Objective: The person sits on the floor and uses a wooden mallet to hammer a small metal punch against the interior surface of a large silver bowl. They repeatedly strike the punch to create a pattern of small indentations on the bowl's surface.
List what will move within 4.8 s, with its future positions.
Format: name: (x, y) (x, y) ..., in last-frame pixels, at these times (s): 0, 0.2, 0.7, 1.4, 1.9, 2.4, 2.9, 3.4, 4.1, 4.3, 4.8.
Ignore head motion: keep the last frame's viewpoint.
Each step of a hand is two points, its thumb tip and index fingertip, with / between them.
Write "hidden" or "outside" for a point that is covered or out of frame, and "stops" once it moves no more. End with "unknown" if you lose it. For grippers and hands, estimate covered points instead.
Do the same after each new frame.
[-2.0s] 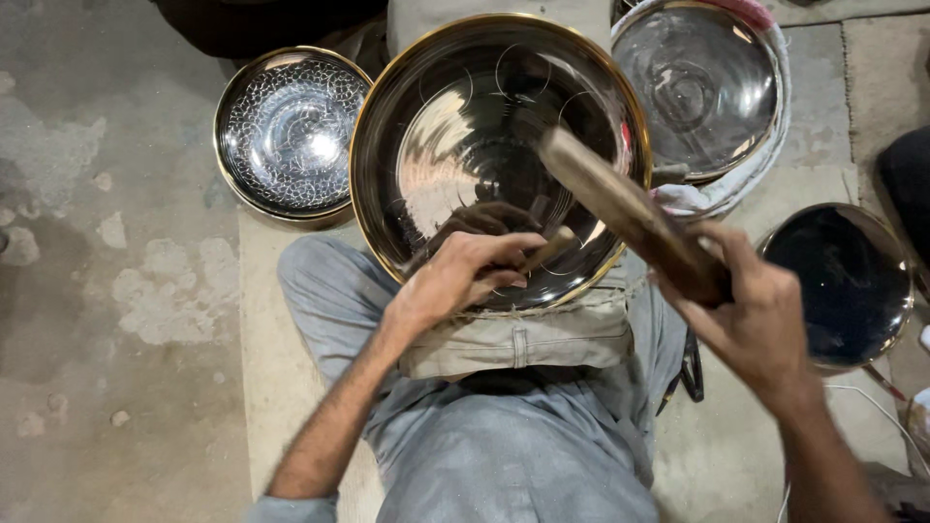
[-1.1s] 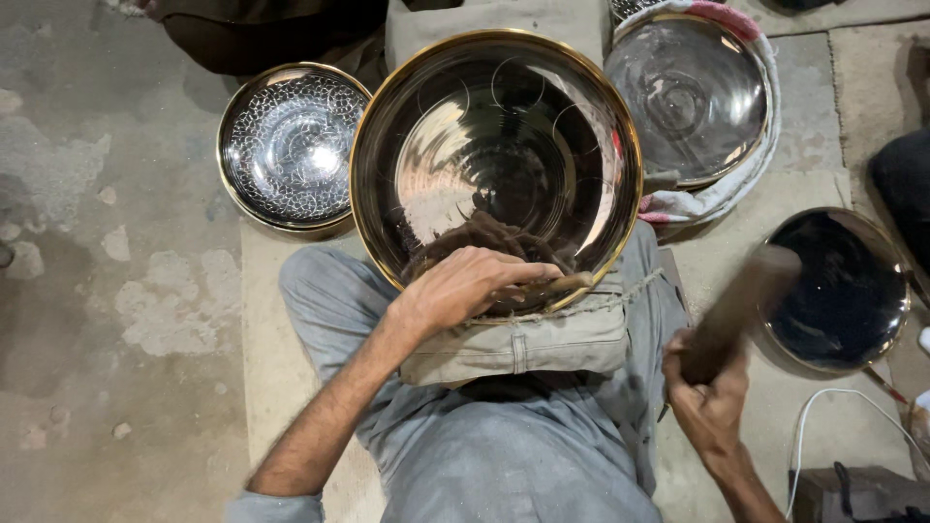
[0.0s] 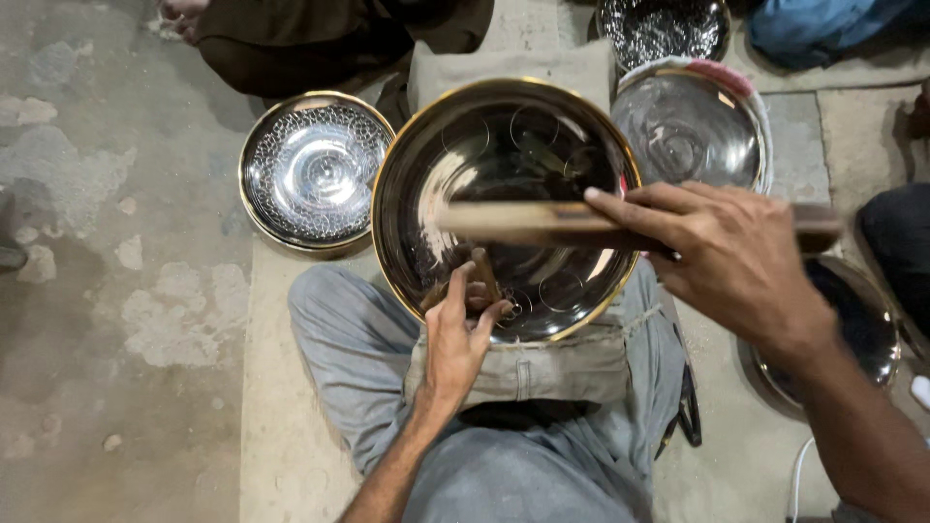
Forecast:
long wooden mallet: (632, 225) (642, 230) (656, 244) (644, 307) (648, 368) (671, 345) (656, 334) (648, 291) (616, 209) (656, 224) (669, 242)
small metal punch: (485, 276) (492, 276) (510, 272) (544, 297) (555, 328) (547, 293) (552, 305) (537, 285) (493, 278) (494, 280) (504, 278)
left hand: (506, 303)/(478, 262) (505, 301)/(485, 260) (513, 300)/(503, 255) (526, 321)/(547, 275) (513, 329)/(555, 310) (531, 319)/(551, 273) (521, 324)/(558, 285) (524, 313)/(535, 267) (510, 303)/(487, 260) (507, 303)/(486, 261) (513, 305)/(494, 259)
right hand: (637, 249)/(603, 206) (638, 244)/(593, 210) (657, 270)/(621, 221) (675, 350)/(669, 290) (668, 394)/(676, 363) (666, 390)/(696, 331) (686, 371)/(690, 327) (689, 328)/(679, 281) (655, 252)/(646, 187) (668, 251)/(620, 203) (667, 266)/(630, 229)

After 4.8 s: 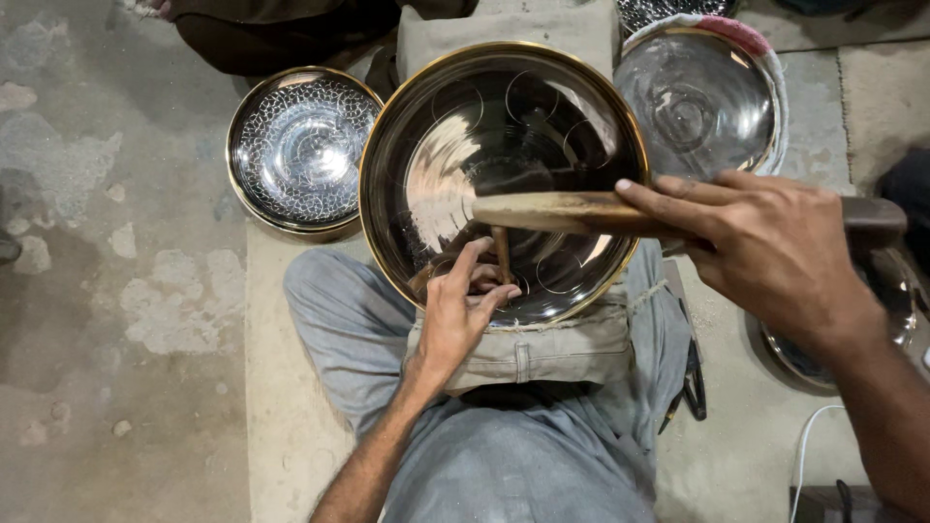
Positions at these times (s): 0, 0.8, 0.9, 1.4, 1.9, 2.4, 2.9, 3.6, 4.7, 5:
long wooden mallet: (676, 216) (700, 303) (685, 327) (652, 351) (694, 349) (662, 334) (680, 333) (662, 212) (602, 183) (631, 189)
small metal punch: (503, 259) (551, 280) (559, 286) (557, 303) (555, 298) (567, 295) (562, 287) (514, 253) (482, 266) (482, 264)
left hand: (513, 286)/(493, 239) (529, 308)/(554, 260) (529, 310)/(562, 267) (523, 316)/(568, 285) (522, 306)/(563, 275) (529, 307)/(571, 276) (516, 305)/(564, 263) (516, 286)/(507, 237) (507, 283)/(481, 260) (511, 280)/(480, 255)
right hand: (673, 242)/(634, 204) (691, 339)/(718, 286) (682, 367)/(692, 317) (666, 395)/(675, 344) (688, 374)/(721, 332) (682, 385)/(696, 329) (682, 368)/(691, 320) (691, 268)/(693, 197) (648, 215)/(609, 155) (622, 194)/(569, 172)

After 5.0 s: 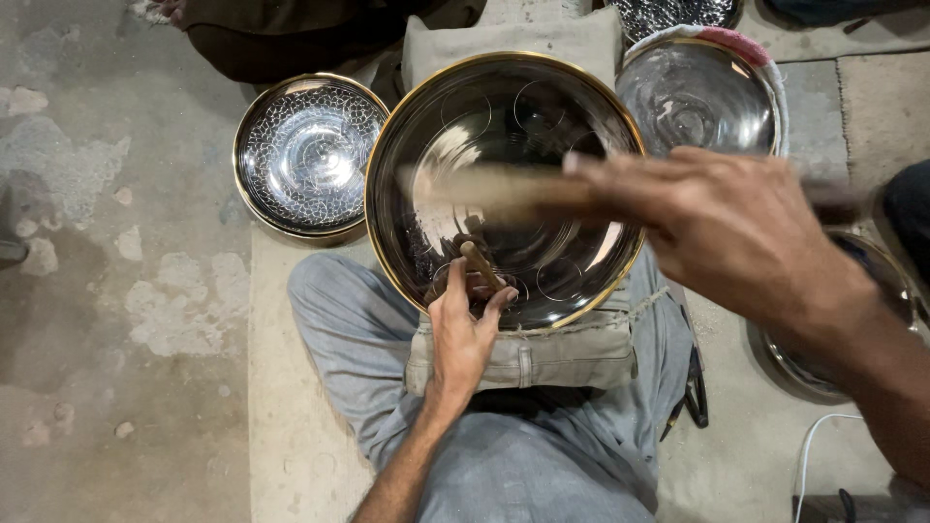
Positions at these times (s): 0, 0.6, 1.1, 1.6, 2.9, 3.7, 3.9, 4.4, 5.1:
long wooden mallet: (632, 196) (669, 216) (660, 231) (670, 248) (656, 343) (707, 342) (695, 329) (706, 288) (669, 227)
small metal punch: (484, 269) (509, 260) (531, 263) (539, 265) (560, 303) (569, 288) (567, 288) (544, 263) (518, 256)
left hand: (513, 285)/(482, 260) (521, 288)/(508, 242) (527, 298)/(524, 245) (526, 300)/(534, 249) (520, 317)/(566, 284) (535, 304)/(575, 269) (525, 307)/(567, 267) (526, 294)/(538, 248) (517, 288)/(510, 240)
right hand: (623, 201)/(571, 179) (659, 233)/(616, 195) (706, 277)/(687, 211) (697, 300)/(700, 230) (674, 392)/(684, 335) (686, 370)/(733, 326) (700, 371)/(725, 321) (702, 320)/(730, 270) (695, 266)/(668, 228)

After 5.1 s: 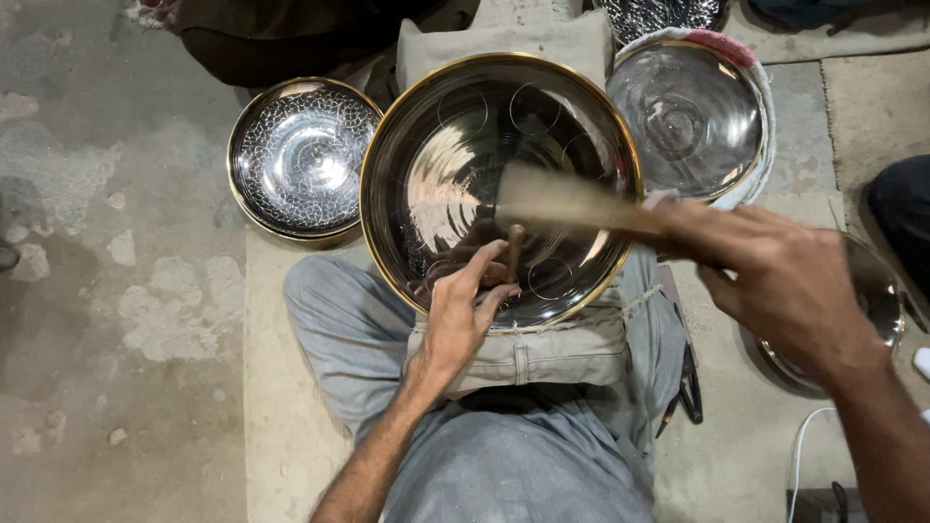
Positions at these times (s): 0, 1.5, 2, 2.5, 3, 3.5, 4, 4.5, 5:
long wooden mallet: (661, 225) (678, 220) (663, 246) (659, 275) (678, 310) (680, 313) (664, 308) (662, 278) (675, 220)
small metal punch: (513, 256) (503, 261) (528, 261) (544, 273) (558, 284) (551, 266) (556, 282) (545, 267) (512, 255)
left hand: (512, 287)/(505, 239) (511, 282)/(496, 238) (524, 293)/(519, 241) (532, 301)/(544, 252) (530, 311)/(562, 263) (531, 295)/(555, 248) (529, 301)/(567, 265) (526, 289)/(549, 243) (511, 282)/(500, 235)
right hand: (687, 263)/(660, 225) (673, 236)/(627, 203) (694, 283)/(668, 232) (700, 316)/(688, 265) (696, 346)/(708, 299) (703, 368)/(715, 308) (699, 348)/(697, 302) (696, 306)/(698, 267) (685, 242)/(638, 204)

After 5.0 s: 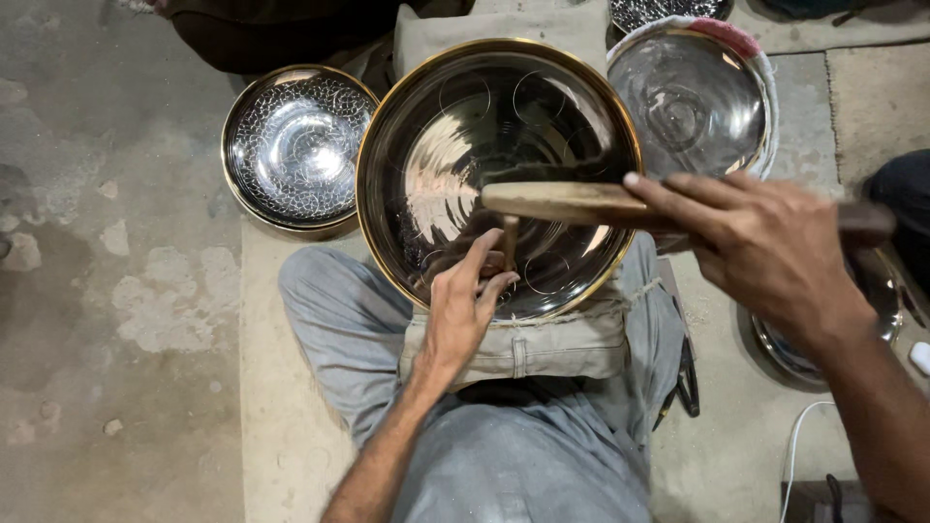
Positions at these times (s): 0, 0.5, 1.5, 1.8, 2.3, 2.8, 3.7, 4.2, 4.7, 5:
long wooden mallet: (676, 212) (679, 209) (680, 193) (670, 196) (660, 222) (664, 224) (694, 270) (670, 290) (668, 297) (712, 295)
small metal punch: (510, 247) (491, 255) (486, 254) (493, 249) (521, 244) (527, 247) (543, 256) (552, 266) (553, 260) (559, 266)
left hand: (509, 274)/(498, 227) (501, 273)/(482, 230) (507, 271)/(483, 244) (511, 269)/(492, 239) (521, 277)/(512, 223) (521, 278)/(520, 231) (528, 288)/(537, 239) (527, 287)/(557, 243) (526, 281)/(560, 236) (526, 284)/(563, 246)
right hand: (685, 234)/(638, 196) (687, 230)/(639, 190) (655, 215)/(592, 177) (655, 233)/(617, 181) (683, 251)/(661, 200) (699, 286)/(691, 208) (703, 304)/(718, 249) (693, 343)/(705, 281) (680, 346)/(703, 293) (685, 338)/(736, 287)

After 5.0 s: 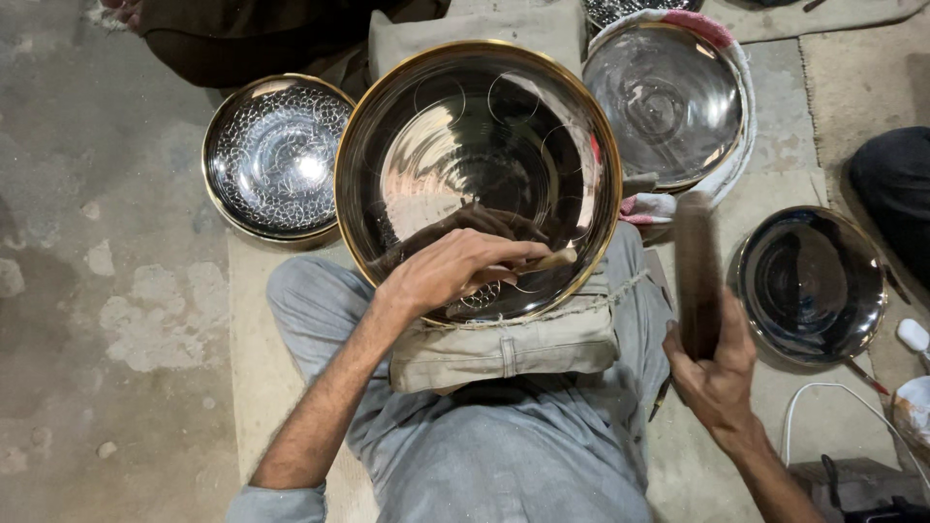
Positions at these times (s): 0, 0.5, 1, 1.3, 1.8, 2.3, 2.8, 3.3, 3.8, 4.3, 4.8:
long wooden mallet: (697, 283) (699, 245) (619, 159) (560, 171) (534, 170) (591, 186) (581, 188) (610, 168) (634, 175) (662, 186) (661, 199)
small metal punch: (545, 263) (535, 252) (487, 240) (477, 239) (464, 250) (460, 254) (456, 258) (458, 257) (476, 246) (489, 239) (501, 239)
left hand: (514, 283)/(548, 243) (506, 275)/(530, 229) (488, 265)/(475, 223) (489, 268)/(464, 223) (489, 266)/(461, 237) (490, 262)/(461, 253) (484, 262)/(462, 257) (490, 265)/(458, 249) (496, 261)/(465, 231) (500, 262)/(478, 222) (502, 267)/(493, 221)
right hand: (674, 328)/(721, 274) (679, 291)/(717, 230) (640, 231)/(661, 153) (619, 212)/(587, 141) (599, 207)/(554, 147) (599, 209)/(550, 153) (584, 200)/(525, 167) (593, 183)/(529, 162) (621, 202)/(557, 160) (661, 207)/(607, 169) (661, 225)/(622, 180)

